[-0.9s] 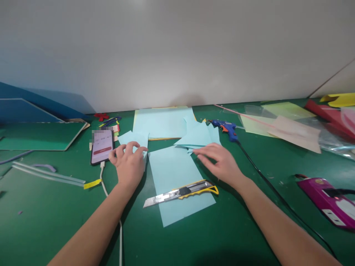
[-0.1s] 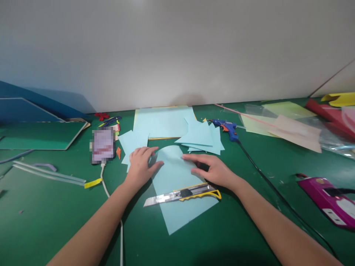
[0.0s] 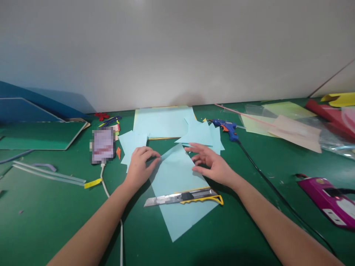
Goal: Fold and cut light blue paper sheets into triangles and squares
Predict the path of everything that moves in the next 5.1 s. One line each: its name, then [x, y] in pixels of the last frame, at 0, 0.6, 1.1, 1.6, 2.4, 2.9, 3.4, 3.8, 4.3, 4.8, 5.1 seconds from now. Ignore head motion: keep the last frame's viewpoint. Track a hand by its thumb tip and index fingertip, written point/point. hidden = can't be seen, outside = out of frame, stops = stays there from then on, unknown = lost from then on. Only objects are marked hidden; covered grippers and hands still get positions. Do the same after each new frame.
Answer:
light blue paper sheet: [182, 188] [184, 173] [186, 171] [188, 161] [177, 179] [179, 179] [178, 182] [178, 179] [182, 182] stops
yellow utility knife: [185, 197] [190, 185] [191, 189] [198, 236] stops
left hand: [157, 158]/[159, 156] [156, 153]/[150, 145] [162, 159]/[156, 164] [159, 154]/[164, 158] [155, 147]/[148, 148] [158, 149]/[156, 156] [162, 154]/[157, 153] [162, 156]/[154, 153] [166, 161]/[160, 159] [166, 162]/[157, 156] [167, 163]/[159, 155]
right hand: [193, 168]/[187, 145] [198, 160]/[193, 158] [199, 174]/[193, 173] [198, 153]/[191, 146] [186, 169]/[171, 168] [184, 166]/[172, 160] [179, 173]/[168, 170] [185, 167]/[172, 154] [166, 168]/[171, 166] [168, 167]/[172, 166] [170, 164]/[174, 164]

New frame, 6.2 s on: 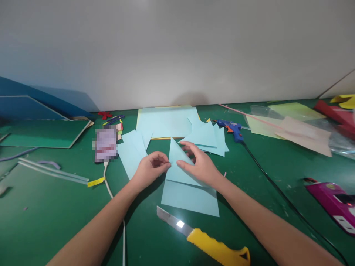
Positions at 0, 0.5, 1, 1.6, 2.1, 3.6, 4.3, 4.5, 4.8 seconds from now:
light blue paper sheet: [186, 185] [183, 188] [183, 188] [183, 188] [183, 187] [181, 187] [181, 182] [179, 182] [182, 186]
left hand: [171, 165]/[166, 163] [167, 165]/[168, 166] [168, 163]/[173, 167] [165, 175]/[173, 164] [172, 172]/[173, 164] [173, 170]/[174, 161] [167, 163]/[170, 158] [163, 164]/[177, 155] [168, 162]/[174, 160]
right hand: [178, 162]/[177, 148] [177, 177]/[170, 179] [178, 178]/[170, 179] [179, 177]/[171, 179] [181, 165]/[175, 169] [181, 173]/[173, 166] [187, 168]/[193, 169] [186, 170]/[187, 168] [187, 166]/[186, 168]

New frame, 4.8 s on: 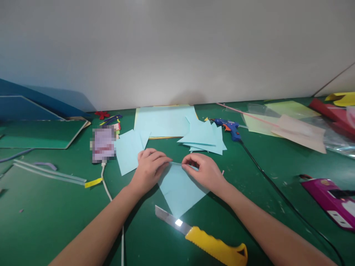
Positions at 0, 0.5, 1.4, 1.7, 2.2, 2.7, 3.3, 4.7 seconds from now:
light blue paper sheet: [180, 185] [182, 173] [176, 177] [171, 169] [173, 163] [175, 162] stops
left hand: [166, 161]/[172, 160] [160, 154]/[163, 158] [154, 154]/[162, 155] [159, 157]/[165, 150] [166, 161]/[169, 157] [166, 167]/[168, 154] [161, 169]/[173, 166] [159, 167]/[175, 170]
right hand: [185, 165]/[184, 167] [197, 151]/[197, 155] [193, 167]/[182, 174] [191, 171]/[177, 176] [184, 168]/[186, 167] [184, 165]/[184, 160] [184, 164]/[182, 156] [183, 163]/[181, 163]

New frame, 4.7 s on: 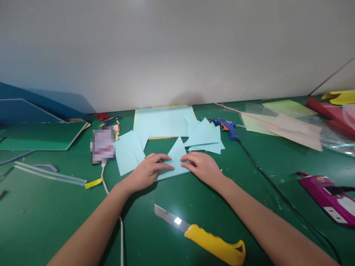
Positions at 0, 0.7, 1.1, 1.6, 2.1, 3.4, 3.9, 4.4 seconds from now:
left hand: [158, 167]/[174, 170] [159, 167]/[174, 170] [159, 167]/[174, 170] [160, 166]/[172, 169] [157, 167]/[172, 169] [161, 158]/[167, 152] [159, 163]/[169, 164] [166, 175]/[164, 171]
right hand: [181, 163]/[180, 163] [189, 168]/[188, 171] [189, 173]/[187, 176] [172, 184]/[168, 180] [159, 194]/[151, 186] [175, 181]/[171, 158] [179, 174]/[181, 170] [179, 172]/[176, 165]

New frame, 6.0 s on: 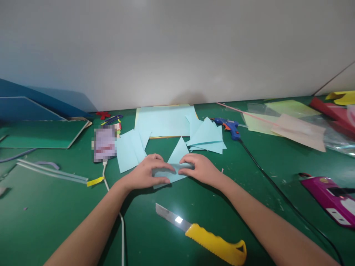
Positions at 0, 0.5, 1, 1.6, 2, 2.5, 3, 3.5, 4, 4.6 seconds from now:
left hand: [170, 180]/[175, 171] [169, 181]/[166, 176] [169, 177]/[165, 175] [168, 175]/[168, 174] [166, 176]/[171, 166] [167, 176]/[176, 176] stops
right hand: [178, 172]/[179, 169] [181, 176]/[187, 177] [181, 174]/[186, 173] [182, 173]/[183, 172] [182, 173]/[181, 168] [183, 173]/[176, 150] [186, 169]/[178, 148] [186, 170]/[178, 149] [190, 168]/[181, 148] [190, 168]/[179, 153]

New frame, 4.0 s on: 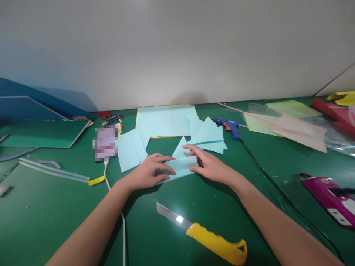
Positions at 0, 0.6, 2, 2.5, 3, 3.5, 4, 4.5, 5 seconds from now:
light blue paper sheet: [180, 163] [180, 164] [180, 159] [180, 159] [178, 162] [181, 162] [178, 162] [174, 160] [174, 159]
yellow utility knife: [201, 233] [201, 233] [201, 233] [201, 233] [201, 233] [201, 233] [201, 233] [196, 218] [213, 146]
left hand: [169, 177]/[175, 176] [169, 176]/[175, 176] [164, 172]/[172, 176] [165, 172]/[172, 176] [167, 173]/[174, 176] [171, 180]/[174, 177] [172, 180]/[173, 170] [166, 178]/[171, 159] [161, 173]/[167, 168]
right hand: [191, 168]/[182, 148] [191, 168]/[180, 153] [171, 185]/[159, 186] [171, 184]/[160, 186] [191, 172]/[182, 181] [208, 165]/[201, 176] [193, 186]/[193, 190] [192, 226]/[191, 218] [205, 149]/[199, 147]

